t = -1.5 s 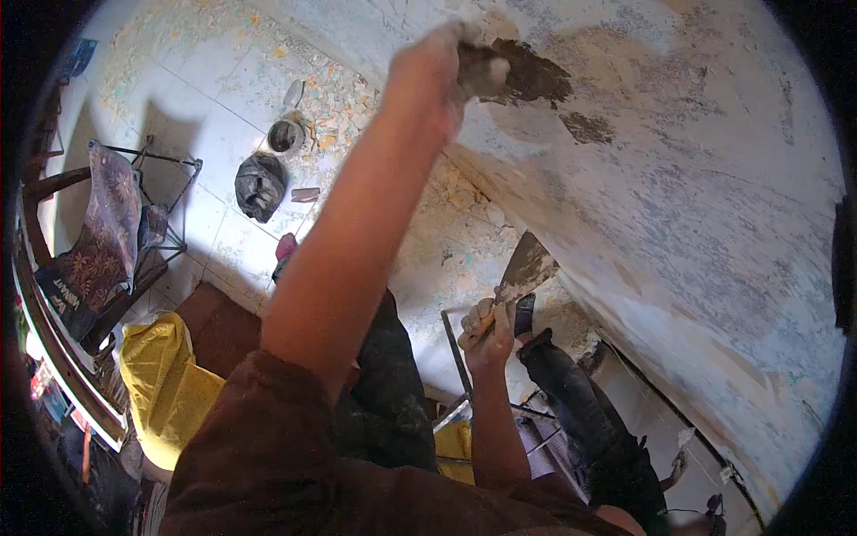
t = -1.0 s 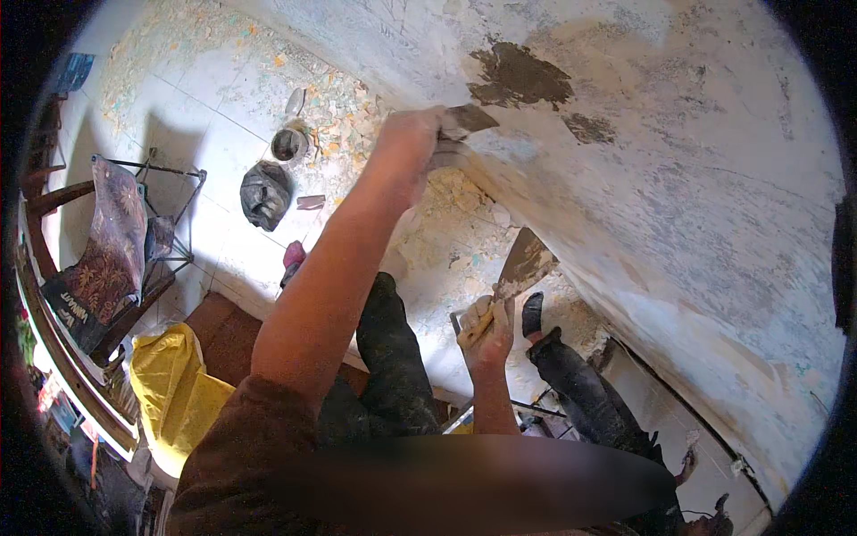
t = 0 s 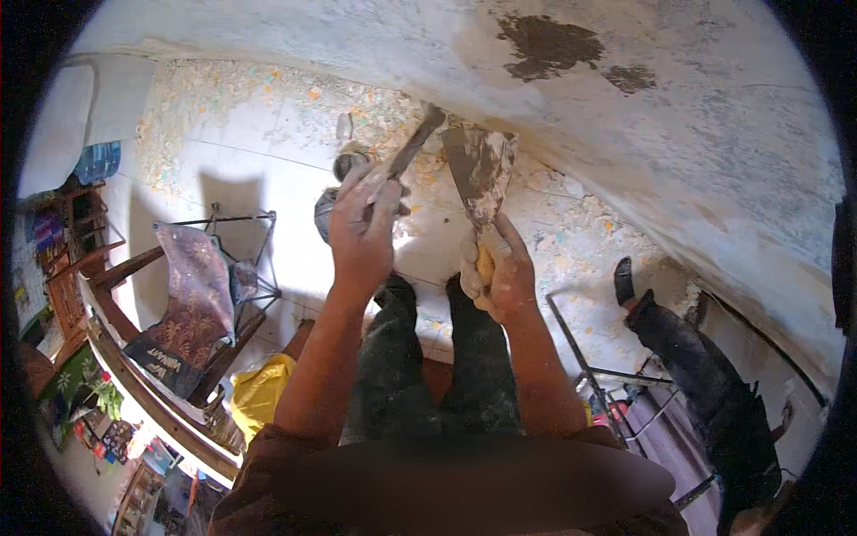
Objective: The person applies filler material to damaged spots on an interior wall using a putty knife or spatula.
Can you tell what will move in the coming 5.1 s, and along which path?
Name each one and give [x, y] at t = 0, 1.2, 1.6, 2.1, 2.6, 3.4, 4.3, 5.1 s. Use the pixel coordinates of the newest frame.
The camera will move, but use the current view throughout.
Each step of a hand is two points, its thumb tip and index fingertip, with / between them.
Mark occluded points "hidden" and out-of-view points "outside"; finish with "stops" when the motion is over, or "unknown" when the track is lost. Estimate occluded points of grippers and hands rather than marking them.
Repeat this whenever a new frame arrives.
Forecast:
rectangular metal scraper blade: [414, 145] [360, 204] [494, 153] [555, 89] [551, 98] [550, 88] [500, 82] [488, 49]
triangular putty knife with wooden handle: [481, 192] [445, 203] [541, 252] [575, 259] [569, 258] [573, 263] [573, 266] [553, 248]
left hand: [390, 183]/[397, 172] [329, 236]/[348, 223] [469, 171]/[482, 167] [541, 92]/[549, 93] [526, 112]/[532, 110] [527, 96]/[539, 95] [474, 94]/[483, 98] [453, 71]/[466, 83]
right hand: [485, 228]/[475, 223] [402, 248]/[400, 229] [510, 277]/[510, 270] [548, 280]/[550, 273] [542, 283]/[543, 276] [548, 288]/[547, 276] [549, 290]/[546, 279] [530, 280]/[527, 266]

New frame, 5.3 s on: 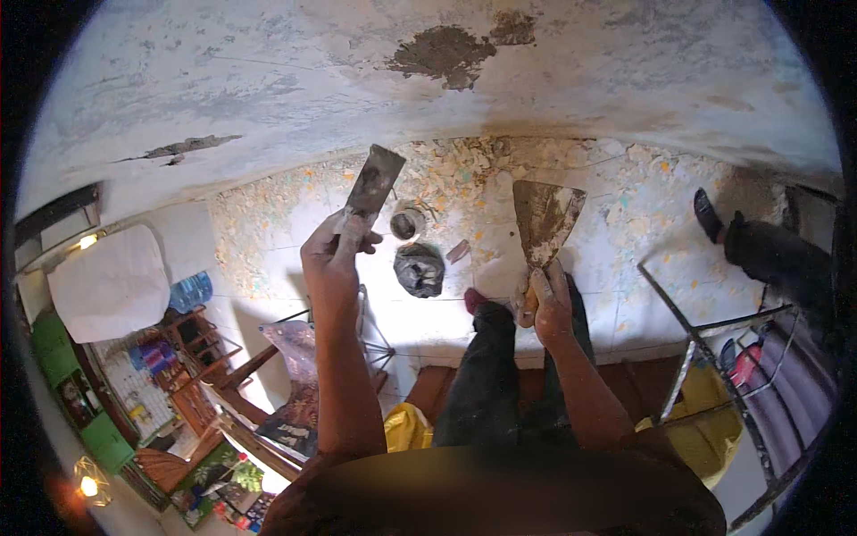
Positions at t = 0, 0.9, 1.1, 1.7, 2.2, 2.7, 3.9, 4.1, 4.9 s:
rectangular metal scraper blade: [372, 188] [367, 217] [353, 193] [415, 97] [456, 150] [421, 184] [471, 164] [432, 185] [468, 65]
triangular putty knife with wooden handle: [544, 234] [522, 217] [536, 233] [508, 169] [474, 153] [462, 142] [505, 163] [509, 154] [501, 144]
left hand: [356, 217]/[367, 214] [346, 229]/[362, 214] [332, 205]/[344, 194] [384, 114]/[398, 99] [435, 174]/[457, 160] [409, 199]/[411, 194] [443, 187]/[470, 175] [412, 205]/[432, 193] [454, 92]/[481, 75]
right hand: [531, 276]/[533, 258] [528, 248]/[524, 238] [530, 262]/[528, 253] [512, 200]/[512, 185] [486, 166]/[484, 180] [461, 167]/[455, 166] [514, 176]/[511, 185] [518, 172]/[510, 175] [517, 165]/[507, 163]

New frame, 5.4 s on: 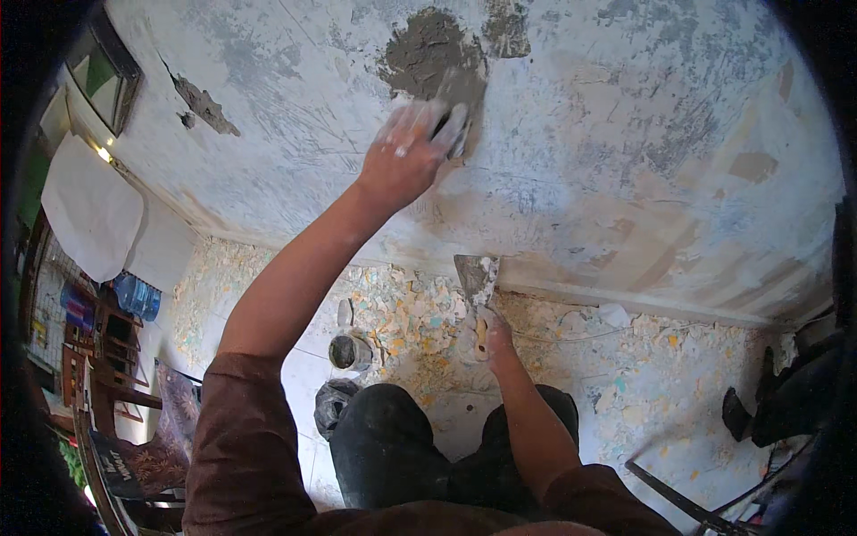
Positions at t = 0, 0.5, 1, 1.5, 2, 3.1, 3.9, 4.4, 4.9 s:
rectangular metal scraper blade: [458, 102] [454, 122] [468, 74] [452, 137] [407, 106] [355, 87] [459, 161] [428, 143] [426, 161]
left hand: [440, 135]/[470, 108] [436, 153]/[467, 128] [456, 118]/[487, 84] [427, 175]/[456, 149] [422, 141]/[407, 112] [369, 107]/[359, 90] [459, 185]/[455, 149] [444, 179]/[435, 148] [431, 185]/[426, 170]

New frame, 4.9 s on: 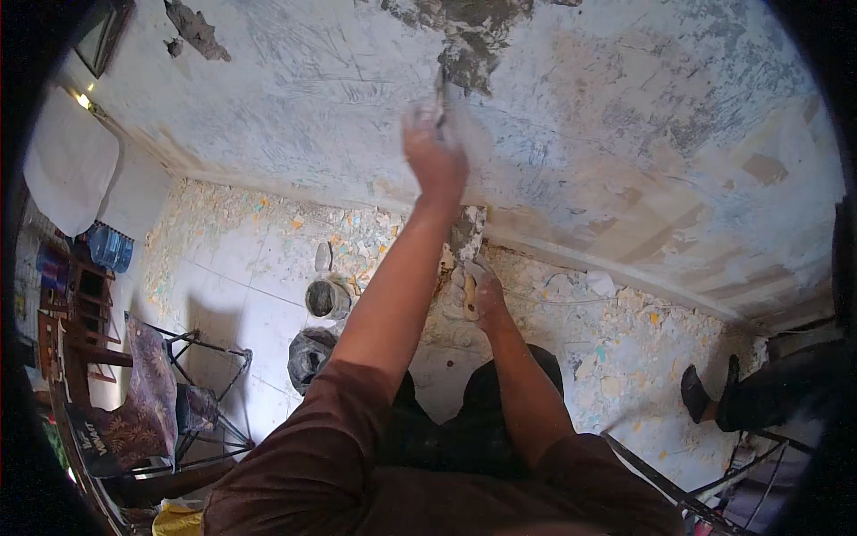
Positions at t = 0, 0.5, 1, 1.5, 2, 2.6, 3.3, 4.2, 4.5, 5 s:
rectangular metal scraper blade: [441, 96] [438, 166] [429, 240] [414, 256] [429, 237] [398, 71] [448, 14] [379, 10] outside outside
triangular putty knife with wooden handle: [467, 241] [464, 238] [459, 253] [471, 232] [468, 236] [484, 234] [490, 230] stops
left hand: [443, 122]/[439, 106] [418, 174]/[425, 173] [395, 262]/[427, 248] [400, 265]/[403, 263] [426, 251]/[426, 247] [377, 97]/[380, 89] [414, 49]/[449, 21] [341, 31]/[382, 7] [342, 13]/outside [394, 3]/outside
right hand: [474, 266]/[465, 260] [472, 268]/[463, 259] [465, 281]/[452, 281] [465, 264]/[455, 253] [450, 277]/[454, 256] [472, 269]/[480, 251] [482, 258]/[479, 262] stops

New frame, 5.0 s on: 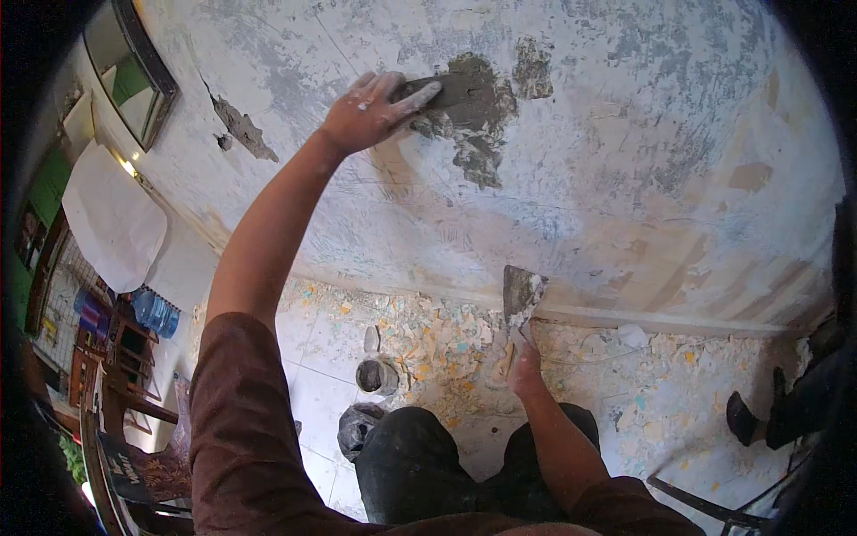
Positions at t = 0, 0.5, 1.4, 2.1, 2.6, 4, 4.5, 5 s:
rectangular metal scraper blade: [439, 92] [450, 84] [431, 123] [409, 147] [430, 154] [475, 133] [474, 135] [459, 141]
left hand: [410, 114]/[439, 87] [424, 109]/[452, 80] [442, 146]/[420, 125] [412, 155]/[398, 144] [437, 160]/[422, 143] [487, 149]/[462, 134] [487, 146]/[463, 142] [461, 153]/[444, 151]

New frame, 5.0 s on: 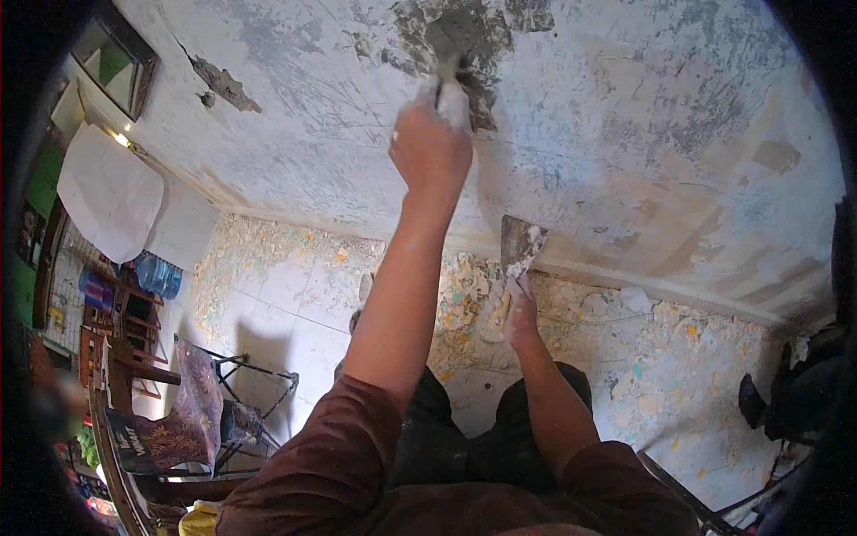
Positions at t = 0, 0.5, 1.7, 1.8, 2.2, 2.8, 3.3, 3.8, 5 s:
rectangular metal scraper blade: [446, 78] [453, 238] [476, 254] [472, 243] [429, 99] [421, 94] [375, 70] [384, 70] [486, 283]
triangular putty knife with wooden handle: [518, 253] [495, 264] [513, 252] [513, 255] [518, 257] [526, 256] [523, 256] [517, 255] [506, 250]
left hand: [448, 90]/[431, 88] [431, 240]/[451, 247] [453, 261]/[480, 265] [449, 248]/[477, 253] [425, 134]/[414, 104] [422, 121]/[406, 88] [378, 93]/[375, 62] [384, 94]/[380, 59] [463, 283]/[484, 292]
right hand: [512, 280]/[505, 266] [502, 289]/[495, 280] [494, 287]/[498, 271] [496, 289]/[503, 272] [511, 288]/[515, 274] [509, 302]/[517, 282] [510, 294]/[519, 277] [501, 298]/[513, 278] [499, 289]/[507, 273]

